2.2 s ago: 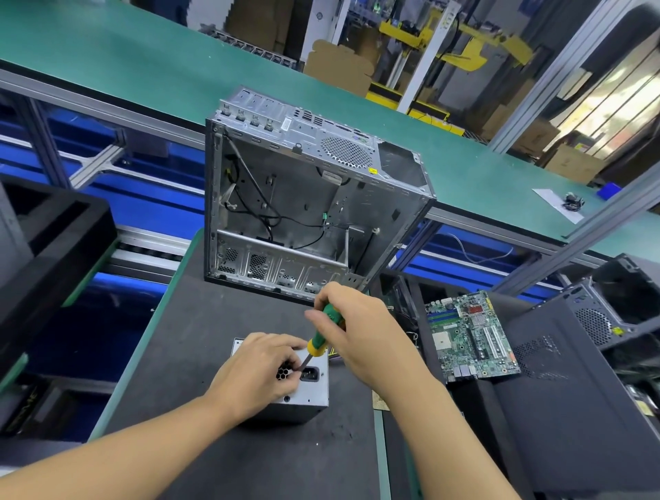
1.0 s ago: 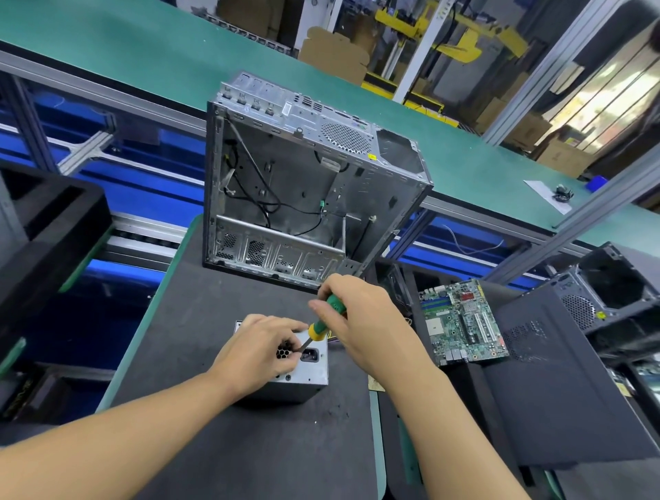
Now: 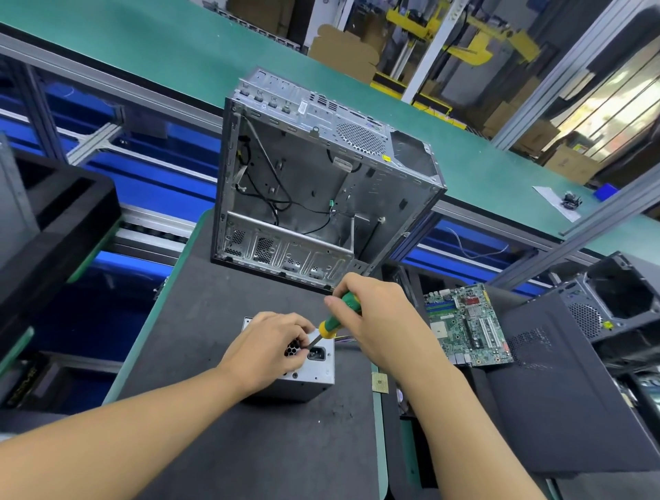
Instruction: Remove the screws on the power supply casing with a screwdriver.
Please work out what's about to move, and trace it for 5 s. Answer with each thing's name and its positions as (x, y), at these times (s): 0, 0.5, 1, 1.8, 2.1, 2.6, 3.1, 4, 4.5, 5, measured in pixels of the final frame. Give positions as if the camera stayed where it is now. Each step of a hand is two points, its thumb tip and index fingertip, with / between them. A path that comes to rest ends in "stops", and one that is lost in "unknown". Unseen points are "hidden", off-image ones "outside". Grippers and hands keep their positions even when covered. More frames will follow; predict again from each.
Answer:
left hand: (304, 348)/(302, 351) (302, 353)/(302, 356) (287, 336)/(295, 323) (287, 338)/(289, 333) (288, 337)/(289, 332) (289, 336)/(288, 333) (288, 335)/(290, 330) (290, 333)/(289, 332) (288, 336)/(287, 334) (290, 334)/(291, 326)
right hand: (327, 296)/(340, 306) (319, 299)/(339, 307) (323, 291)/(357, 303) (343, 314)/(332, 295) (332, 288)/(345, 297) (331, 306)/(325, 296) (337, 317)/(330, 291) (334, 314)/(322, 293) (324, 302)/(329, 289) (327, 288)/(334, 289)

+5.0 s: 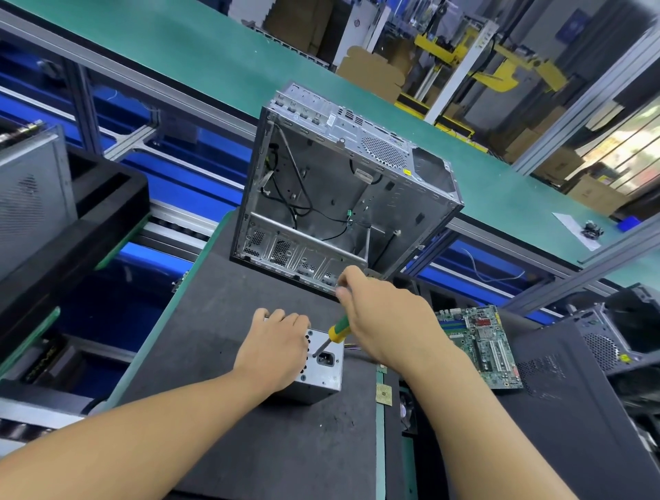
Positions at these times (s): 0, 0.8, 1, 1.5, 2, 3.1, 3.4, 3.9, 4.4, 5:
left hand: (301, 334)/(302, 327) (311, 354)/(311, 352) (312, 351)/(312, 352) (305, 361)/(312, 346) (303, 359)/(311, 345) (304, 361)/(311, 345) (303, 358)/(310, 345) (304, 359)/(309, 347) stops
right hand: (342, 289)/(348, 291) (331, 295)/(338, 286) (339, 288)/(339, 282) (339, 293)/(332, 280) (338, 310)/(334, 294) (329, 301)/(332, 288) (339, 306)/(328, 284) (333, 304)/(335, 286) (329, 292)/(344, 282) (345, 304)/(342, 285)

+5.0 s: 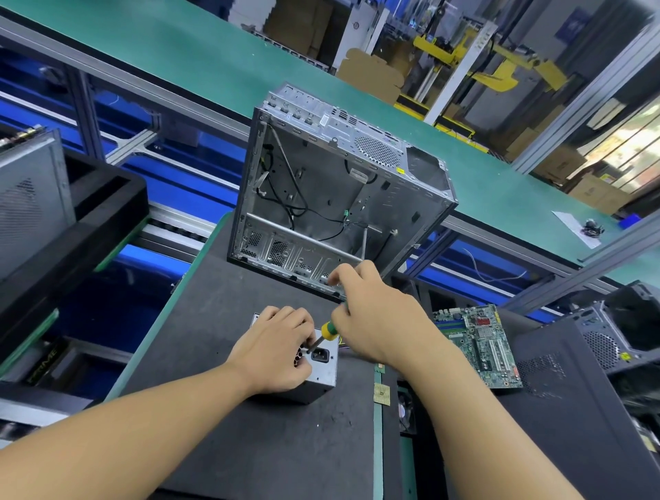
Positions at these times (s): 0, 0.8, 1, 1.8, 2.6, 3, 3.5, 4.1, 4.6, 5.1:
green and yellow screwdriver: (329, 330) (335, 323) (338, 318) (388, 290) (587, 435) (560, 403) (426, 331) (333, 300) (341, 305) (334, 308)
grey metal power supply: (298, 364) (298, 364) (297, 363) (299, 363) (357, 379) (357, 379) (342, 378) (303, 367) (303, 361) (300, 358)
left hand: (301, 359)/(304, 349) (305, 358)/(307, 346) (308, 357)/(307, 344) (315, 325)/(308, 336) (454, 425)/(464, 443) (452, 392)/(445, 389) (332, 356)/(324, 313) (272, 388)/(266, 320) (308, 333)/(312, 330) (307, 332)/(311, 325)
right hand: (338, 302)/(335, 283) (340, 292)/(337, 289) (342, 288)/(340, 285) (397, 268)/(399, 272) (601, 405)/(599, 405) (567, 369)/(571, 370) (425, 294)/(426, 293) (332, 271)/(336, 270) (350, 277)/(350, 282) (325, 282)/(347, 287)

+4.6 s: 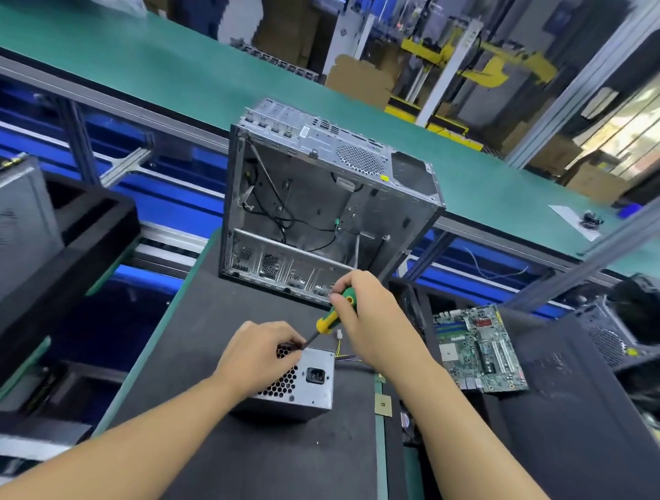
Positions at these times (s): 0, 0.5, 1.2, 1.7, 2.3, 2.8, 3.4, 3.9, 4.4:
green and yellow screwdriver: (328, 322) (322, 324) (314, 319) (309, 317) (311, 316) (308, 315) (312, 317) (313, 316) (309, 321)
left hand: (300, 349)/(304, 345) (299, 349)/(303, 340) (306, 351)/(291, 343) (300, 345)/(285, 339) (300, 343)/(286, 339) (300, 345)/(287, 339) (301, 343)/(288, 342) (300, 343)/(286, 345) (300, 344)/(290, 341)
right hand: (336, 291)/(336, 297) (311, 299)/(334, 302) (305, 283)/(328, 288) (305, 282)/(323, 282) (309, 282)/(312, 284) (312, 295)/(309, 286) (316, 288)/(323, 283) (313, 276)/(323, 276) (308, 275)/(318, 277)

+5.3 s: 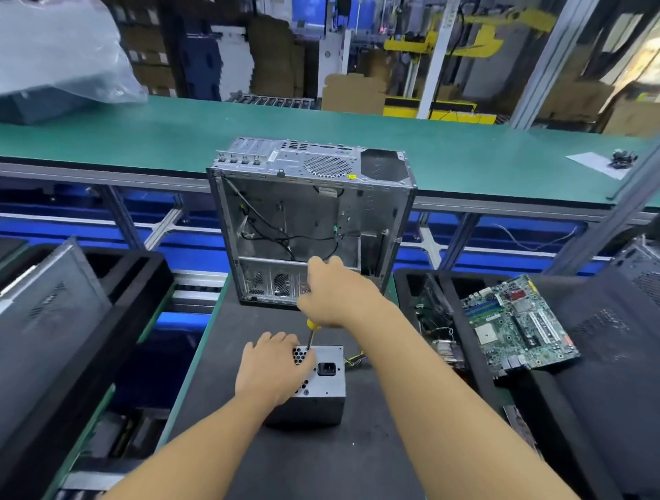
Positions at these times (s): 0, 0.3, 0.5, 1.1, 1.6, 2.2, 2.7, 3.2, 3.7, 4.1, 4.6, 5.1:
right hand: (306, 292)/(316, 282) (309, 286)/(309, 281) (305, 297)/(303, 289) (313, 300)/(316, 288) (297, 299)/(302, 289) (280, 279)/(306, 275) (279, 283)/(303, 273) (287, 281)/(301, 277) (290, 271)/(307, 275) (280, 273)/(301, 280) stops

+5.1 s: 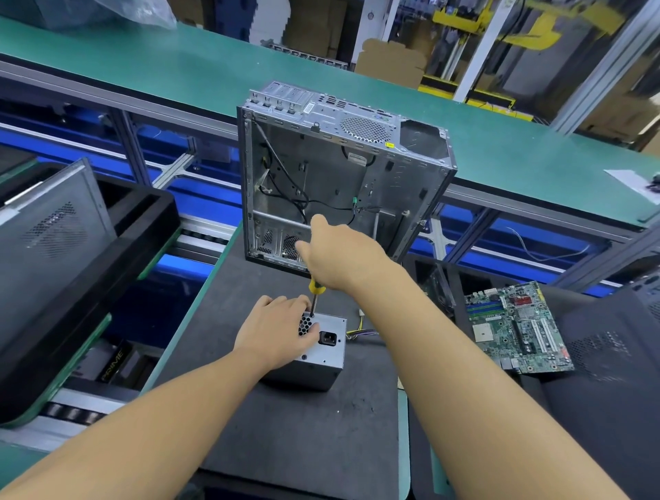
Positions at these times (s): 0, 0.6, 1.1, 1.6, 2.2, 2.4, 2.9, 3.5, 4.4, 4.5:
right hand: (301, 238)/(322, 242) (308, 260)/(311, 249) (316, 262)/(321, 253) (318, 268)/(309, 254) (300, 241)/(317, 243) (303, 255)/(295, 251) (303, 261)/(306, 248) (293, 241)/(317, 242) (304, 243)/(322, 244) (315, 251)/(316, 247)

